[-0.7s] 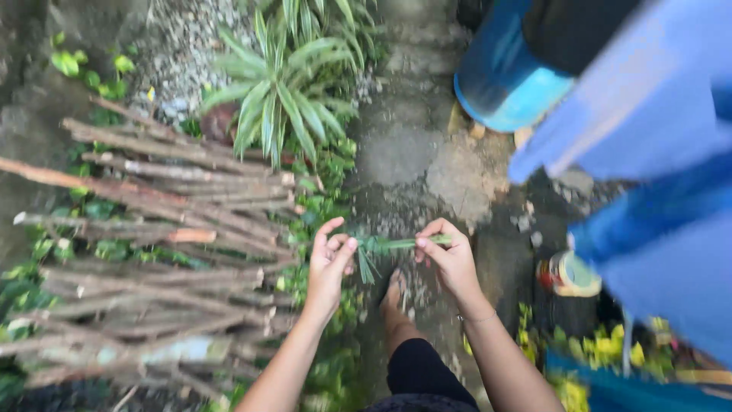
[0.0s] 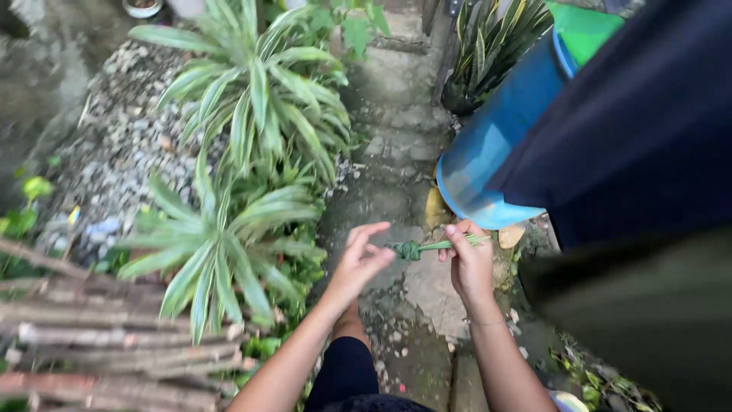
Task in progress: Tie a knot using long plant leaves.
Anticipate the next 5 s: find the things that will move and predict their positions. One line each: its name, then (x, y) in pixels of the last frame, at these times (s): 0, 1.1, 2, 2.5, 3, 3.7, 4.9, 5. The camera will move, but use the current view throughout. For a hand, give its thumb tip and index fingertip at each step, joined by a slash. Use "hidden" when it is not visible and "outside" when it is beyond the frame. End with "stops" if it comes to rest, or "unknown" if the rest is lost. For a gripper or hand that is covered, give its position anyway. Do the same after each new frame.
knotted bundle of green leaves: (421, 248) outside outside outside outside outside outside outside
left hand: (388, 253)/(386, 228) outside outside outside outside outside outside outside
right hand: (451, 228)/(455, 242) outside outside outside outside outside outside outside

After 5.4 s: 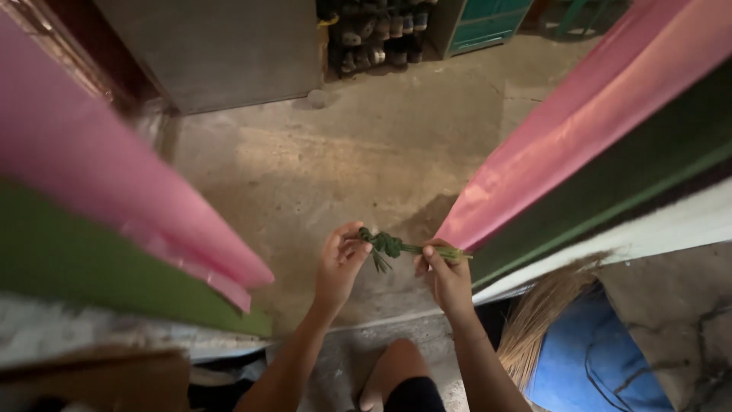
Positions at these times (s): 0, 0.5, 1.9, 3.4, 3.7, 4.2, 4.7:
knotted bundle of green leaves: (401, 247) (425, 117) outside outside outside outside outside
left hand: (367, 246)/(359, 225) (390, 120)/(380, 102) outside outside outside outside outside
right hand: (428, 247)/(420, 250) (454, 111)/(447, 121) outside outside outside outside outside

